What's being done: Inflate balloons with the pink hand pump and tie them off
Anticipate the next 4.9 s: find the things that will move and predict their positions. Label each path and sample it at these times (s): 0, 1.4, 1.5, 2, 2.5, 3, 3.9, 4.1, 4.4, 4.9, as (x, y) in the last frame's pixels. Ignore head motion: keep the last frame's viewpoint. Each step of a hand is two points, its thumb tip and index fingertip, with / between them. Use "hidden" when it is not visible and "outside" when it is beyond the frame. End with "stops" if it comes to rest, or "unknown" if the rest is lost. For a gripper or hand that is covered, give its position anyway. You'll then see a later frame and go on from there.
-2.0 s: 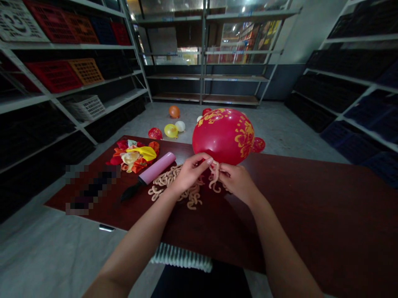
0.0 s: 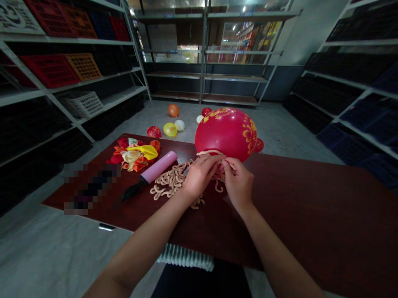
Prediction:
red balloon with gold print: (226, 134) (222, 133) (219, 133) (229, 135) (219, 133) (229, 136) (217, 134) (222, 136) stops
beige curved balloon clip: (210, 153) (205, 154) (205, 154) (215, 154) (216, 163) (217, 163) (216, 162) (211, 159) (201, 157) (209, 160)
left hand: (219, 164)/(226, 158) (216, 160)/(218, 161) (216, 161)/(217, 159) (220, 164)/(220, 162) (216, 160)/(215, 163) (217, 162)/(217, 166) (217, 160)/(217, 161) (208, 152)/(207, 158) (195, 143)/(195, 151) (205, 149)/(210, 151)
right hand: (224, 161)/(221, 161) (222, 165)/(217, 161) (223, 163)/(219, 160) (226, 162)/(223, 160) (222, 165)/(218, 161) (220, 166)/(216, 163) (217, 164)/(214, 165) (214, 164)/(210, 167) (208, 167)/(206, 172) (214, 163)/(211, 167)

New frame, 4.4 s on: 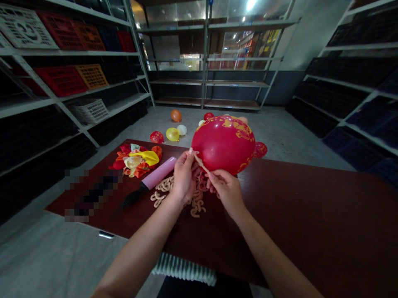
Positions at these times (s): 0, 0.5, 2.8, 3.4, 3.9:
red balloon with gold print: (223, 145) (224, 142) (200, 128) stops
beige curved balloon clip: (201, 164) (209, 166) hidden hidden hidden
pink hand pump: (154, 177) (154, 177) (158, 176) (164, 183) (181, 181)
left hand: (196, 149)/(195, 157) (205, 155)/(211, 157) (161, 177)/(158, 164) (160, 196)/(161, 179) (137, 173)/(131, 161)
right hand: (209, 173)/(207, 179) (214, 170)/(212, 174) (206, 181)/(201, 180) (188, 193)/(181, 178) (187, 185)/(187, 170)

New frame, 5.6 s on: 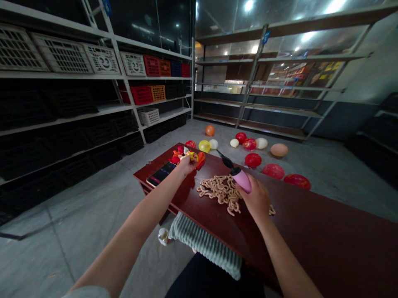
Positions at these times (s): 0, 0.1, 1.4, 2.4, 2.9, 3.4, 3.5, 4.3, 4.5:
pink hand pump: (240, 178) (242, 177) (256, 184) (254, 184) (255, 184) (243, 185) (240, 184) (250, 181) (255, 182)
yellow balloon with brown print: hidden hidden (219, 159) (227, 161) (227, 163) (214, 168) (212, 167) (189, 160) (192, 161)
right hand: (239, 183)/(246, 174) (241, 182)/(248, 174) (259, 191)/(263, 180) (257, 192)/(263, 182) (256, 191)/(263, 181) (247, 194)/(254, 183) (246, 195)/(252, 186) (258, 192)/(266, 183) (263, 193)/(272, 185)

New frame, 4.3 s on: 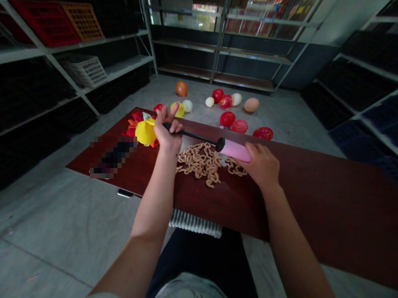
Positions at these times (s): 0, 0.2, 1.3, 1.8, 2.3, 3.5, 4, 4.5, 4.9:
pink hand pump: (228, 147) (234, 148) (216, 150) (230, 149) (233, 150) (222, 149) (229, 148) (221, 150) (214, 151)
yellow balloon with brown print: (146, 132) (149, 134) (162, 125) (137, 121) (139, 127) (147, 123) (132, 129) (142, 122) (163, 124)
left hand: (160, 109)/(168, 110) (155, 109)/(168, 117) (190, 122)/(191, 134) (171, 115)/(174, 129) (170, 116)/(172, 130) (179, 115)/(182, 131) (149, 118)/(166, 131) (170, 117)/(174, 130) (188, 122)/(190, 136)
right hand: (236, 157)/(244, 145) (241, 156)/(250, 146) (222, 161)/(231, 152) (237, 158)/(245, 148) (239, 158)/(247, 150) (228, 157)/(239, 148) (235, 156)/(246, 146) (230, 161)/(238, 154) (221, 162)/(230, 155)

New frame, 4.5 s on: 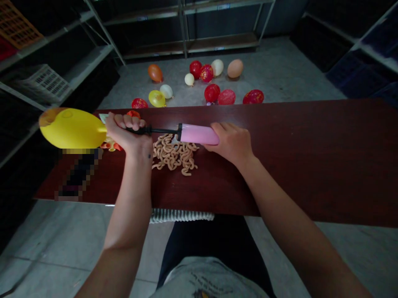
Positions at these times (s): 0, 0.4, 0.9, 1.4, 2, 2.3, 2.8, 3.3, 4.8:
pink hand pump: (190, 133) (182, 137) (189, 131) (200, 126) (192, 133) (186, 136) (193, 133) (199, 151) (191, 160)
yellow balloon with brown print: (72, 129) (98, 124) (78, 130) (52, 138) (64, 130) (101, 127) (99, 121) outside (9, 141)
left hand: (115, 112)/(124, 126) (137, 111)/(143, 128) (119, 114)/(126, 128) (93, 111)/(107, 130) (116, 112)/(129, 132) (138, 112)/(147, 131) (139, 109)/(141, 120) (10, 25)/(75, 76) (87, 115)/(88, 135)
right hand: (205, 142)/(212, 131) (195, 146)/(205, 135) (201, 138)/(212, 124) (214, 131)/(222, 116) (206, 139)/(210, 123) (197, 146)/(204, 129) (205, 142)/(212, 128) (207, 163)/(215, 148) (205, 168)/(212, 153)

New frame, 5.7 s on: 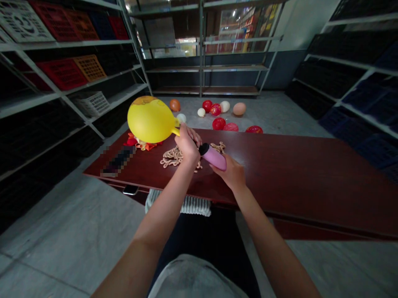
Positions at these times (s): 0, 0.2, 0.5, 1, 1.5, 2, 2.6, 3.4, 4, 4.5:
pink hand pump: (210, 155) (208, 156) (199, 160) (195, 162) (201, 156) (205, 154) (196, 162) (204, 153) (202, 159) (200, 161)
yellow balloon with brown print: (151, 119) (144, 122) (138, 141) (93, 131) (106, 120) (148, 122) (109, 140) (150, 121) (140, 138) (89, 128)
left hand: (183, 121)/(189, 137) (180, 124)/(186, 138) (168, 135)/(169, 145) (132, 126)/(136, 138) (141, 113)/(150, 128) (179, 124)/(183, 137) (134, 131)/(143, 141) (175, 120)/(179, 134) (166, 133)/(170, 145) (129, 122)/(132, 134)
right hand: (211, 164)/(220, 156) (210, 165)/(218, 156) (205, 170)/(212, 158) (204, 173)/(209, 160) (207, 168)/(214, 157) (210, 166)/(217, 158) (206, 171)/(211, 161) (209, 165)/(216, 158) (210, 167)/(214, 158) (209, 167)/(212, 159)

